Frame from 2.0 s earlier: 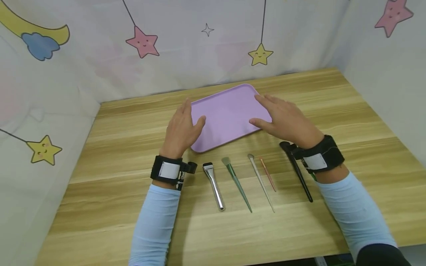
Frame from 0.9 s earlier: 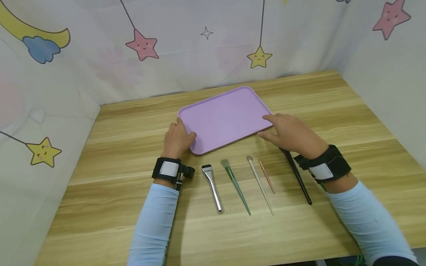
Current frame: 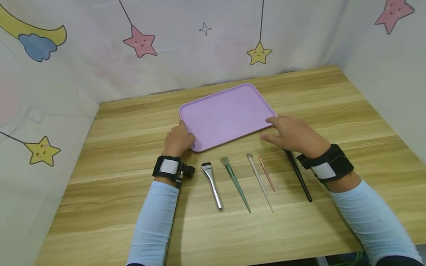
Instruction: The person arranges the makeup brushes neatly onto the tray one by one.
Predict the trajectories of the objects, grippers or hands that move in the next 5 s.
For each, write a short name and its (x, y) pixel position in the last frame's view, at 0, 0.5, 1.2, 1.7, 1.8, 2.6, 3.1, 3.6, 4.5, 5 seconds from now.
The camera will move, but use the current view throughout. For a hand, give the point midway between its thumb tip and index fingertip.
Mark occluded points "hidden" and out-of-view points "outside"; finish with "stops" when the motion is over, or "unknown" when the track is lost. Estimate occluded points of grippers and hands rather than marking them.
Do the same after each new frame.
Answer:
black makeup brush: (297, 171) (297, 171) (297, 171) (297, 171) (297, 171) (295, 169) (289, 156) (281, 142) (277, 130) (277, 125)
right hand: (260, 128) (263, 131) (271, 140) (284, 150) (286, 154) (286, 160) (282, 153) (273, 141) (270, 129) (270, 123)

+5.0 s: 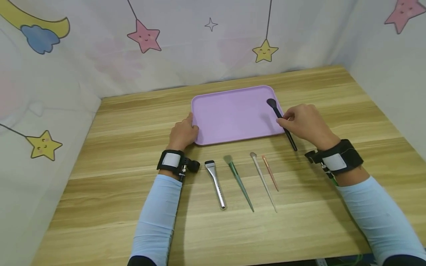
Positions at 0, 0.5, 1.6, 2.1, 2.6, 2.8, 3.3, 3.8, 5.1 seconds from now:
black makeup brush: (283, 124) (279, 119) (274, 112) stops
right hand: (275, 122) (273, 116) (269, 112) (268, 111) (267, 112) (269, 114) (268, 113) (263, 115) (262, 130)

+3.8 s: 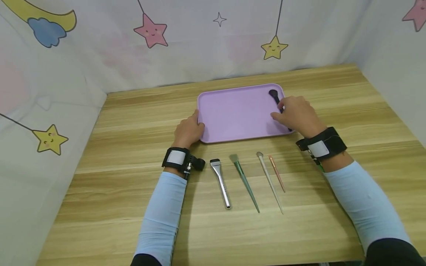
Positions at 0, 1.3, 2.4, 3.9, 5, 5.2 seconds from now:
small rose-pink makeup brush: (277, 174) (277, 174) (277, 174) (277, 174) (279, 167) (276, 164)
right hand: (271, 114) (270, 130) (269, 141) (274, 158) (275, 165) (271, 160)

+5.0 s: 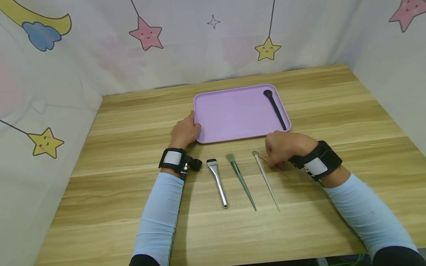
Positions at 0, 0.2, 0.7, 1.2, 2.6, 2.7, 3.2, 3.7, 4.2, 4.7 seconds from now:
small rose-pink makeup brush: (274, 166) (271, 163) (265, 143) (265, 131) (265, 121) stops
right hand: (269, 164) (266, 159) (259, 143) (259, 131) (260, 122) (260, 121) (260, 121) (261, 119) (256, 121) (254, 127)

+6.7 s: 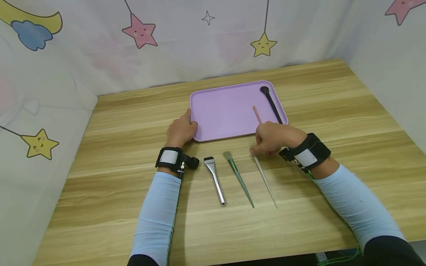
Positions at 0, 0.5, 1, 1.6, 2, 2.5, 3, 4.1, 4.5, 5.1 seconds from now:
slim white makeup brush: (264, 178) (264, 178) (264, 178) (266, 174) (261, 162) (254, 147) (253, 137) (251, 123) (246, 116) (242, 114)
right hand: (253, 153) (255, 158) (256, 164) (257, 166) (253, 157) (246, 143) (243, 132) (246, 118) (241, 113) (240, 113)

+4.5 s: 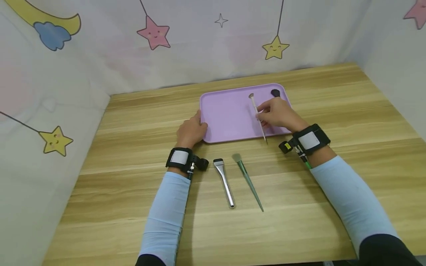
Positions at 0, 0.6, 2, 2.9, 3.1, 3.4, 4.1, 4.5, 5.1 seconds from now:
right hand: (252, 115) (250, 115) (244, 119) (240, 131) (240, 134) (240, 138) (240, 144) (241, 147) (243, 152)

